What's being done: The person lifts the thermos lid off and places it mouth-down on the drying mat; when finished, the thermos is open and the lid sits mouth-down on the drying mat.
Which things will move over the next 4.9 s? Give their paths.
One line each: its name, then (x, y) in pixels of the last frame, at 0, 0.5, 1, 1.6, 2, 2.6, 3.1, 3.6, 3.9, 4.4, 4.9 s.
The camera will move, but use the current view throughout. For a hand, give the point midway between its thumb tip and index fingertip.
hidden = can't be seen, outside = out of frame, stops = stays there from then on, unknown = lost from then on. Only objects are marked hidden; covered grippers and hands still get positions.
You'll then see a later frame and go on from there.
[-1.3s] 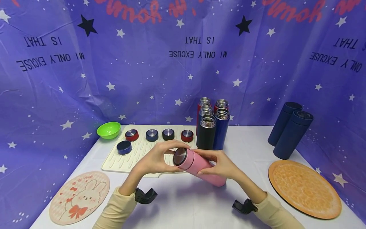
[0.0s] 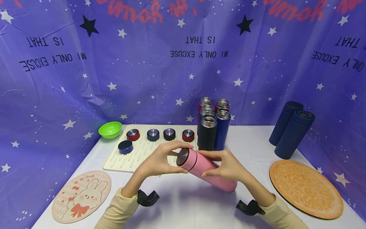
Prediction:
pink thermos body: (213, 173) (210, 163) (214, 170) (211, 162) (214, 170) (213, 167) (212, 164) (215, 170) (213, 165) (215, 170) (213, 166)

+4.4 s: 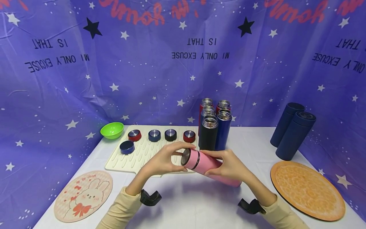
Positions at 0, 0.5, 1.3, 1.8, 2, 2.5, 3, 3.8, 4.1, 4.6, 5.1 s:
pink thermos body: (216, 170) (214, 166) (213, 165) (216, 163) (217, 163) (223, 162) (228, 158) (234, 148) (232, 145) (230, 143) (228, 143)
pink lid with steel top: (190, 158) (188, 156) (180, 147) (166, 146) (159, 146) (146, 148) stops
left hand: (190, 160) (189, 157) (180, 147) (166, 146) (159, 146) (147, 147) (146, 145) (147, 145) (146, 145) (144, 157) (137, 168)
right hand: (202, 164) (201, 163) (202, 160) (210, 155) (215, 154) (225, 152) (233, 147) (240, 138) (238, 136) (235, 134) (233, 134)

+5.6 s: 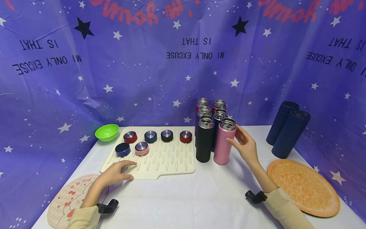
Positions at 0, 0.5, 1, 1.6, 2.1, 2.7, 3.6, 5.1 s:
navy thermos body: (289, 137) (289, 137) (289, 137) (289, 137) (289, 137) (288, 133) (276, 137) (212, 163)
navy lid with dark top: (299, 116) (299, 116) (299, 116) (299, 116) (299, 116) (299, 111) (283, 108) (197, 141)
right hand: (233, 132) (257, 121) (299, 116) (305, 124) (298, 125) (297, 120) (283, 122) (204, 149)

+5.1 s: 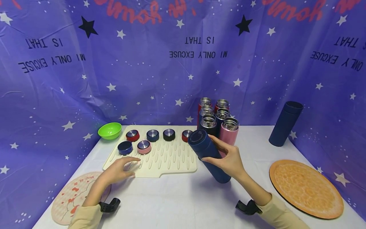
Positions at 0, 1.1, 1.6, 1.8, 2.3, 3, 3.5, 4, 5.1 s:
navy thermos body: (214, 162) (209, 168) (208, 170) (208, 170) (209, 162) (211, 164) (213, 165) (214, 163) (214, 166)
navy lid with dark top: (199, 140) (187, 152) (184, 156) (184, 156) (184, 151) (186, 156) (188, 157) (187, 154) (188, 157)
left hand: (136, 167) (185, 154) (186, 158) (186, 158) (187, 152) (189, 158) (190, 159) (188, 154) (190, 159)
right hand: (206, 148) (195, 159) (195, 162) (196, 163) (195, 161) (198, 163) stops

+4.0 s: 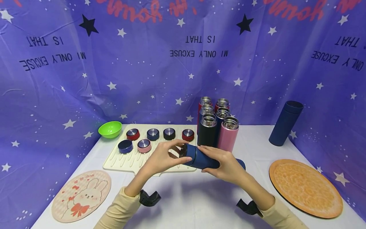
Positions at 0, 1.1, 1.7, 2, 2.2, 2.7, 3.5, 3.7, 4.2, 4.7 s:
navy thermos body: (214, 162) (215, 165) (216, 163) (217, 169) (217, 168) (216, 162) (213, 159) (215, 159) (225, 157) (236, 155)
navy lid with dark top: (187, 153) (189, 156) (188, 154) (191, 157) (190, 157) (188, 152) (178, 144) (175, 145) (168, 145) (167, 145)
left hand: (189, 153) (191, 158) (191, 156) (191, 159) (190, 158) (189, 151) (179, 144) (176, 144) (170, 145) (169, 145)
right hand: (199, 161) (201, 163) (201, 162) (203, 162) (203, 162) (201, 160) (204, 157) (207, 155) (222, 150) (237, 146)

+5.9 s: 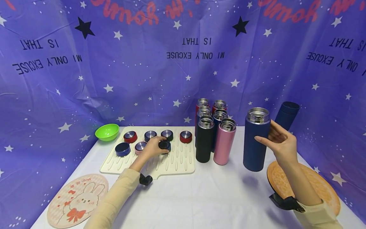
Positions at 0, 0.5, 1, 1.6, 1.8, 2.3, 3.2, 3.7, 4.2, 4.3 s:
navy thermos body: (256, 141) (255, 131) (249, 125) (240, 123) stops
left hand: (166, 146) (158, 153) (152, 167) (149, 170) (148, 171) unknown
right hand: (262, 129) (261, 119) (253, 113) (243, 113) (242, 113) (242, 114) (265, 118) (286, 120) (295, 113) (295, 111)

